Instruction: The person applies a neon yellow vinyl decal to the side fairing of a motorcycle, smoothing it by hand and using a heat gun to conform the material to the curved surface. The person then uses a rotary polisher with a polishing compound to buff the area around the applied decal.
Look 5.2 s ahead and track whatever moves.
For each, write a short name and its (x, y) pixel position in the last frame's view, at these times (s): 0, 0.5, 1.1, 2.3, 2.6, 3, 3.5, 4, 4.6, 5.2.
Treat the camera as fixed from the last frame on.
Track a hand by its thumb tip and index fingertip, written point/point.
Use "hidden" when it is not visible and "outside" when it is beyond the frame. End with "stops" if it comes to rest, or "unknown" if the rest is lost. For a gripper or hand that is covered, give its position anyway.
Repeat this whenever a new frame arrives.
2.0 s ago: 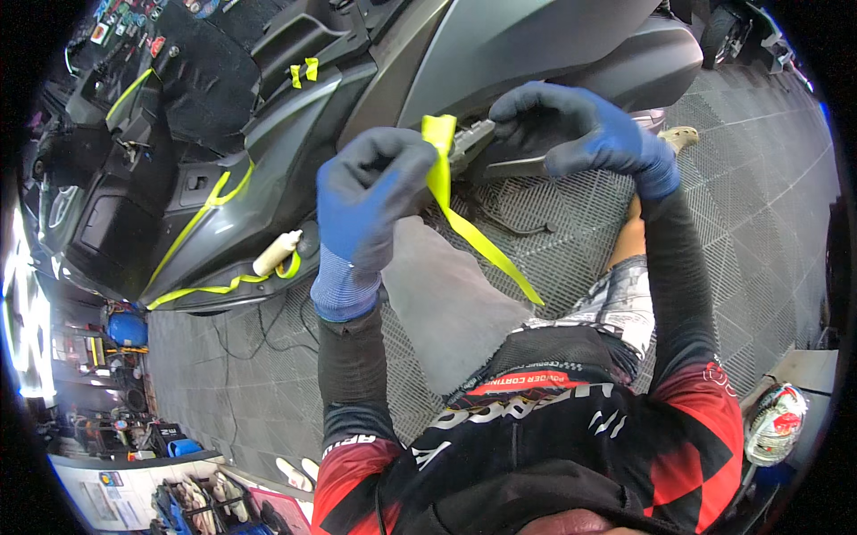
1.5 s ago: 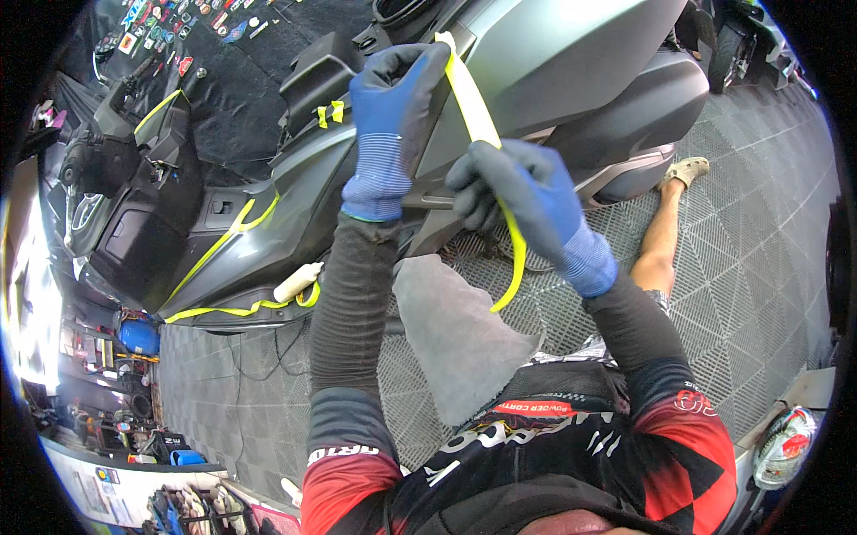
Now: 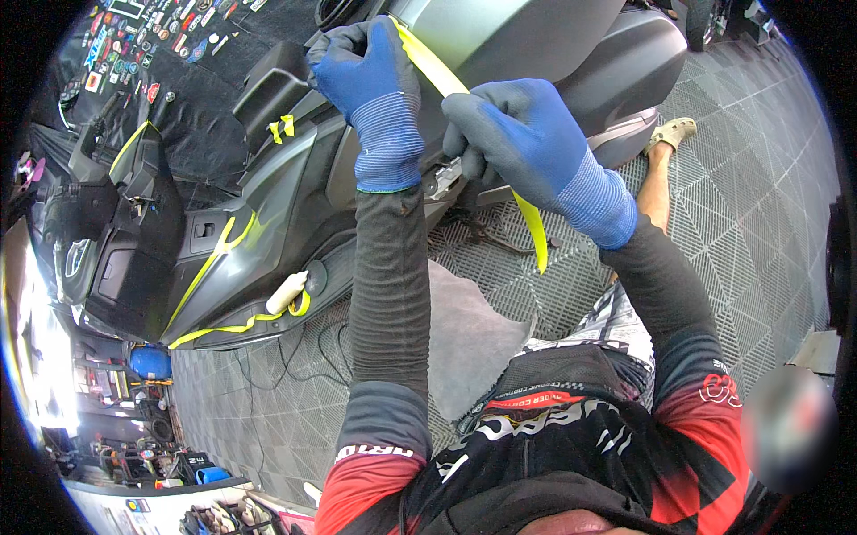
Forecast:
neon yellow tape strip: (453, 87) (453, 82) (434, 119) (480, 166) (473, 167) (470, 168) (476, 160) (484, 156) (465, 164) (380, 333)
left hand: (381, 19)/(382, 33) (379, 21)/(378, 33) (306, 44)/(305, 26) (379, 15)/(368, 13) (381, 20)/(371, 17) (380, 22)/(368, 18) (380, 20)/(356, 19) (389, 26)/(359, 20) (396, 31)/(364, 25) (369, 27)/(360, 31)
right hand: (452, 104)/(463, 149) (447, 95)/(449, 142) (444, 144)/(448, 176) (445, 89)/(445, 151) (436, 89)/(437, 147) (435, 88)/(433, 148) (439, 82)/(435, 140) (441, 80)/(440, 139) (435, 92)/(430, 153) (397, 355)/(416, 346)

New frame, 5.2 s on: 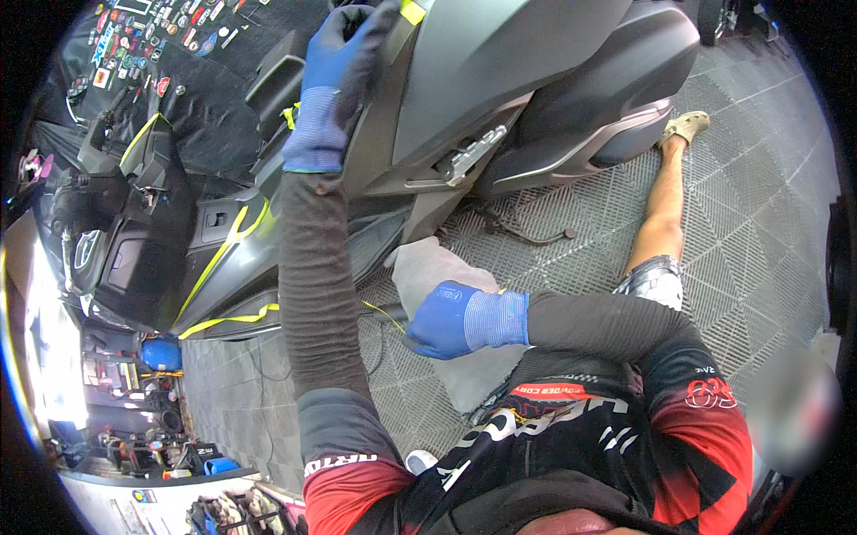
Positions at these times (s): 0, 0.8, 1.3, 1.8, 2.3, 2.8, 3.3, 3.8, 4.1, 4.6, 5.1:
neon yellow tape strip: (395, 321) (483, 138) (483, 122) (490, 135) (484, 131) (485, 132) (367, 316) (499, 209) (500, 239) (486, 230) (475, 216)
left hand: (385, 13)/(375, 17) (317, 47)/(329, 38) (382, 42)/(374, 31) (399, 24)/(374, 25) (394, 23)/(340, 29) (407, 16)/(381, 15) (409, 23)/(383, 13) (411, 223)/(411, 180) (455, 238)/(458, 220) (424, 273)/(413, 266) (380, 235)/(380, 232)
right hand: (412, 344)/(431, 335) (438, 89)/(437, 138) (413, 58)/(426, 107) (419, 56)/(432, 104) (417, 59)/(427, 110) (424, 61)/(434, 112) (401, 317)/(409, 308) (508, 235)/(515, 253) (516, 267)/(531, 265) (515, 242)/(488, 222) (557, 215)/(556, 213)

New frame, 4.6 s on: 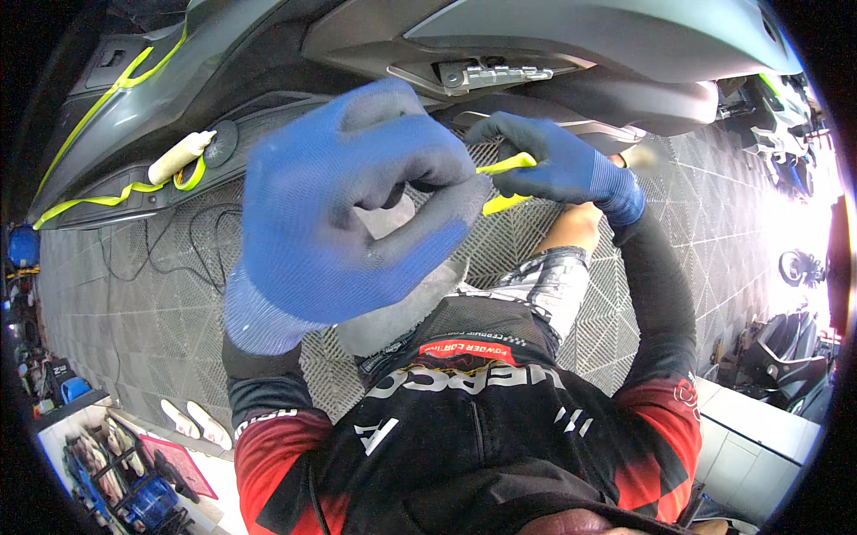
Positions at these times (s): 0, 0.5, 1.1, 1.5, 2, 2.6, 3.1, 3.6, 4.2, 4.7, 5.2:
neon yellow tape strip: (512, 165) (493, 141) outside (432, 3) (419, 11) (429, 4) outside outside outside outside outside
left hand: (452, 191)/(453, 176) (358, 112)/(356, 108) (394, 50)/(383, 44) (396, 47)/(383, 44) (396, 49)/(381, 46) (392, 45)/(341, 52) (411, 31)/outside (409, 19)/outside (410, 15)/outside outside outside
right hand: (503, 186)/(475, 151) (565, 181)/(559, 178) (613, 6)/outside outside outside outside outside outside outside outside outside

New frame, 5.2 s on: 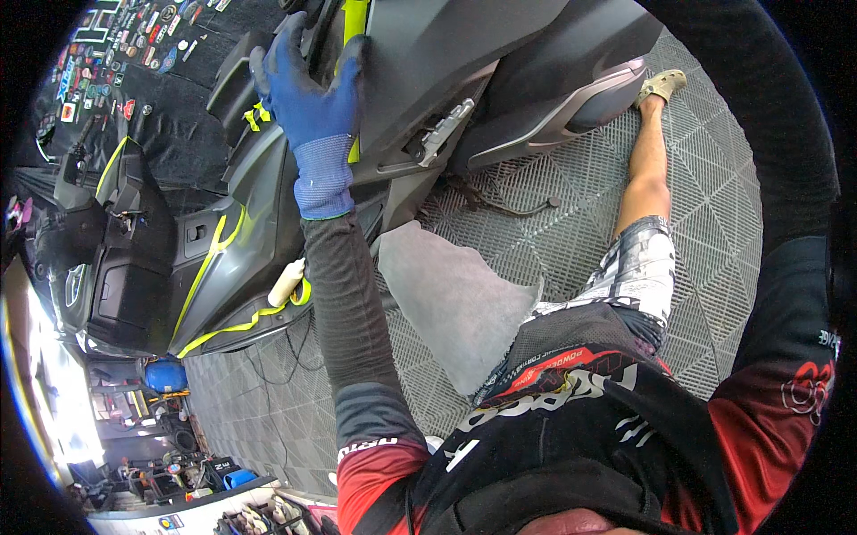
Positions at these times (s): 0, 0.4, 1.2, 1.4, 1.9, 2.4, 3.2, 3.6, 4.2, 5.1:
neon yellow tape strip: (356, 19) (357, 14) (354, 71) (352, 78) (352, 75) (359, 58) (529, 173) (515, 181) (486, 205) (455, 218)
left hand: (359, 46)/(303, 20) (358, 39)/(305, 18) (359, 10)/outside (357, 5)/outside outside outside (364, 161)/(355, 136) (386, 209)/(381, 182) (436, 212)/(425, 204) (431, 219)/(425, 210)
right hand: outside outside outside outside outside outside (546, 176)/(540, 158) (523, 195)/(495, 162) (484, 219)/(468, 190) (451, 236)/(440, 199)

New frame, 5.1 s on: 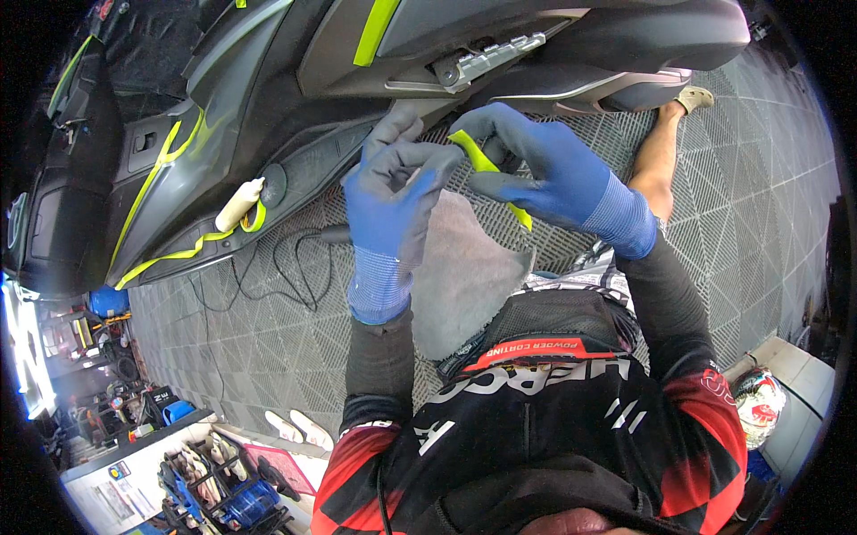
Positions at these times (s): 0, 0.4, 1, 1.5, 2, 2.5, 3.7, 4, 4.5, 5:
neon yellow tape strip: (485, 166) (492, 175) (407, 79) (403, 63) (417, 52) (432, 44) (500, 169) (474, 145) (482, 130) (473, 57)
left hand: (454, 159)/(446, 145) (460, 157)/(458, 149) (380, 81)/(371, 82) (385, 71)/(376, 76) (391, 61)/(354, 90) (440, 50)/(352, 82) (363, 60)/(342, 80) (392, 102)/(410, 97) (443, 140)/(440, 135) (429, 80)/(428, 77)
right hand: (477, 188)/(470, 138) (483, 195)/(462, 100) (424, 87)/(441, 84) (420, 71)/(449, 70) (427, 65)/(463, 58) (457, 56)/(484, 57) (512, 191)/(518, 175) (495, 178)/(505, 162) (516, 143)/(517, 139) (515, 72)/(530, 46)

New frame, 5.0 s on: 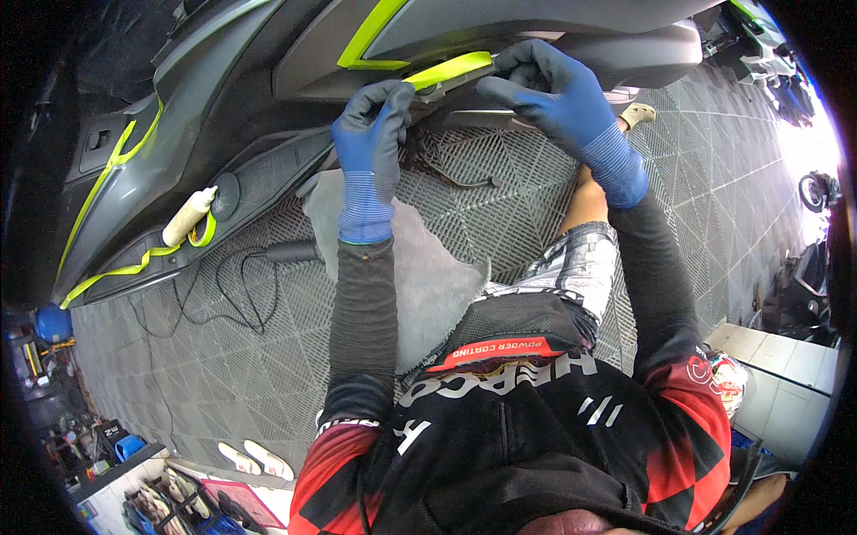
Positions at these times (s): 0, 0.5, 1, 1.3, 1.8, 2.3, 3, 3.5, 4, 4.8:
neon yellow tape strip: (449, 70) (448, 68) (440, 55) (441, 55) (440, 54) (438, 53) (450, 51) stops
silver folding passenger footpeg: (453, 83) (453, 83) (453, 83) (453, 83) (453, 83) (453, 83) (453, 83) (453, 83) (453, 83) (459, 112)
left hand: (404, 89)/(401, 86) (405, 85)/(402, 79) (403, 72)/(397, 74) (404, 72)/(398, 76) (403, 68)/(399, 76) (389, 76)/(351, 86) (432, 114)/(421, 67) (497, 57)/(472, 59) (329, 101)/(338, 101) (241, 169)/(240, 164)
right hand: (491, 86)/(504, 63) (482, 61)/(497, 61) (478, 55)/(493, 51) (477, 56)/(494, 56) (478, 55)/(493, 49) (488, 48)/(530, 48) (557, 76)/(577, 87) (528, 115)/(543, 113) (505, 96)/(517, 76) (455, 191)/(450, 173)

